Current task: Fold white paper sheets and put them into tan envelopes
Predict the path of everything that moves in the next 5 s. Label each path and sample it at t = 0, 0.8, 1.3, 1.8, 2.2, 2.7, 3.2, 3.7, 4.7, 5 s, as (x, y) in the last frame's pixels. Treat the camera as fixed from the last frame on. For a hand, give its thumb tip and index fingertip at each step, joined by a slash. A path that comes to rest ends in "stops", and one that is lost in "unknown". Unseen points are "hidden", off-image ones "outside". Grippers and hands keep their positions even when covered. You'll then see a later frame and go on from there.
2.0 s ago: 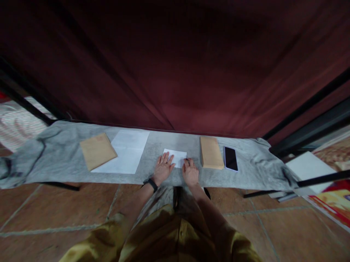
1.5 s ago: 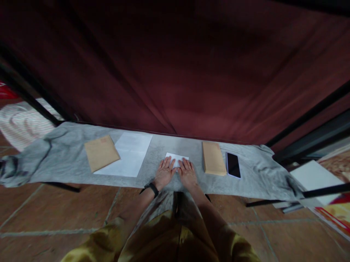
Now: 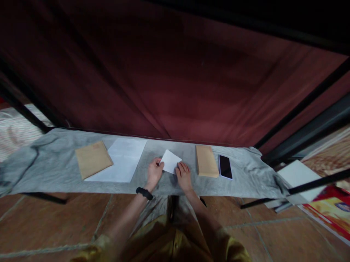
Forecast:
folded white paper: (171, 162) (171, 171) (170, 170) (170, 170) (170, 168) (171, 170) stops
left hand: (163, 163)/(164, 162) (159, 167)/(158, 168) (162, 169)/(162, 169) (164, 169)/(164, 163) (175, 177)/(174, 167) (171, 176)/(167, 166) (176, 174)/(175, 165) (169, 175)/(165, 165) (168, 175)/(165, 165) (165, 176)/(162, 166)

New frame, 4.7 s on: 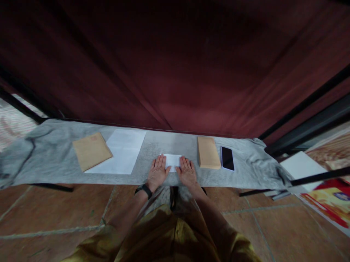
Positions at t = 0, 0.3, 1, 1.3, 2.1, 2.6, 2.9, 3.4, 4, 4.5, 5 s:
folded white paper: (171, 162) (171, 163) (172, 162) (171, 162) (171, 162) (171, 161) (174, 156) (174, 154) (174, 158) (174, 162) (174, 163)
left hand: (169, 167)/(165, 157) (166, 168)/(162, 158) (174, 180)/(176, 169) (174, 182)/(177, 170) (174, 182)/(177, 171) (174, 182)/(176, 170) (171, 176)/(170, 163) (171, 168)/(174, 157) (166, 157)/(167, 162) (169, 167)/(165, 165) unknown
right hand: (177, 168)/(181, 159) (179, 168)/(182, 159) (179, 168)/(182, 159) (180, 167)/(182, 159) (182, 158)/(180, 154) (182, 157)/(182, 158) (184, 153)/(188, 157) (179, 155)/(180, 157) (184, 160)/(183, 160) (185, 164)/(184, 161) (175, 165)/(173, 158)

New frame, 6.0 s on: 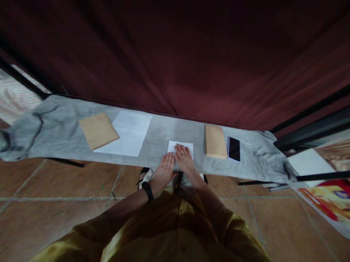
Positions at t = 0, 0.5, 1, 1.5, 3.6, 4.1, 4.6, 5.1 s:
folded white paper: (180, 151) (179, 152) (181, 151) (183, 149) (195, 150) stops
tan envelope: (99, 130) (99, 130) (99, 130) (99, 130) hidden (149, 137) (161, 144) (165, 145)
left hand: (176, 172)/(174, 158) (175, 174)/(174, 160) (176, 172)/(174, 158) (179, 155)/(176, 146) unknown
right hand: (175, 155)/(174, 148) (170, 154)/(168, 148) (171, 151)/(170, 145) (181, 154)/(180, 147) (186, 157)/(190, 148) (183, 152)/(183, 146) (176, 153)/(174, 152) (179, 152)/(178, 151)

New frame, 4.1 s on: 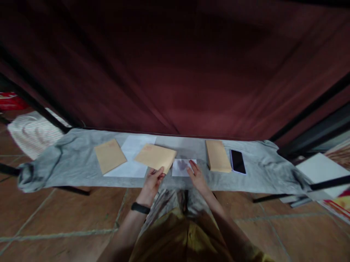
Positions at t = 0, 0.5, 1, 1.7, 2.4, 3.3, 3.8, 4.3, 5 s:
tan envelope: (155, 157) (167, 163) (170, 163) (170, 169) (171, 171) (173, 175) (172, 175) (169, 174) (157, 171)
left hand: (166, 169)/(158, 171) (177, 177)/(171, 178) (183, 187)/(180, 186) (177, 182)/(184, 162) (174, 180)/(183, 162) (174, 185)/(185, 169) (173, 186)/(184, 167) (172, 183)/(182, 164) (162, 179)/(165, 158)
right hand: (188, 169)/(187, 163) (181, 170)/(180, 169) (184, 169)/(183, 168) (188, 174)/(185, 172) (201, 170)/(198, 167) unknown

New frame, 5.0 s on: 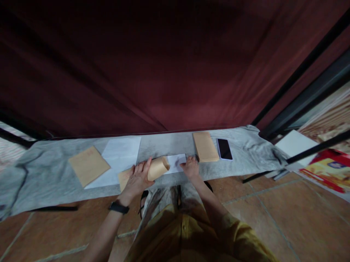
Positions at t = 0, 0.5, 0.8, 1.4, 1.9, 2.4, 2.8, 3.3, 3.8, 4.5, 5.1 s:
folded white paper: (175, 163) (175, 163) (183, 158) (181, 166) (183, 162) (182, 163) (182, 165) hidden hidden hidden hidden
tan envelope: (144, 173) (144, 173) (144, 174) (145, 172) (147, 170) (151, 170) (155, 169) (157, 169) (159, 169) (169, 151) (171, 153)
left hand: (151, 180)/(151, 159) (150, 181)/(150, 160) (150, 181)/(150, 159) (152, 180)/(153, 159) (155, 178)/(156, 158) (158, 179)/(158, 158) (160, 180)/(162, 158) (163, 181)/(165, 158) (163, 180)/(166, 158) (167, 169)/(159, 163) (171, 171)/(169, 163)
right hand: (182, 165)/(188, 160) (183, 164)/(184, 162) (189, 160)/(188, 158) (188, 163)/(189, 165) (186, 164)/(186, 165) (186, 161)/(186, 165) (181, 165)/(181, 168) (178, 168)/(176, 168) (178, 167)/(179, 165) (181, 163)/(183, 166) (188, 166)/(187, 165)

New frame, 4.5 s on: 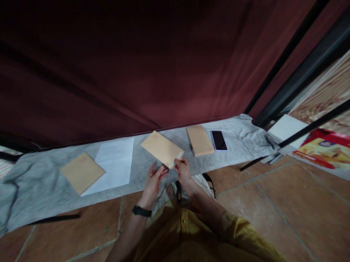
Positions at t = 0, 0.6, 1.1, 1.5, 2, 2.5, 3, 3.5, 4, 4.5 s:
left hand: (162, 167)/(155, 162) (166, 169)/(165, 161) (160, 169)/(157, 161) (165, 170)/(164, 163) (164, 171)/(166, 166) (164, 169)/(167, 166) (168, 179)/(170, 170) (166, 179)/(164, 169) (175, 174)/(175, 165) (166, 178)/(166, 168)
right hand: (176, 160)/(179, 162) (183, 162)/(183, 161) (178, 170)/(172, 169) (177, 169)/(172, 169) (176, 168)/(172, 165) (175, 164)/(174, 164) (165, 173)/(162, 167) (176, 172)/(174, 164) (177, 171)/(175, 164) (169, 175)/(167, 167)

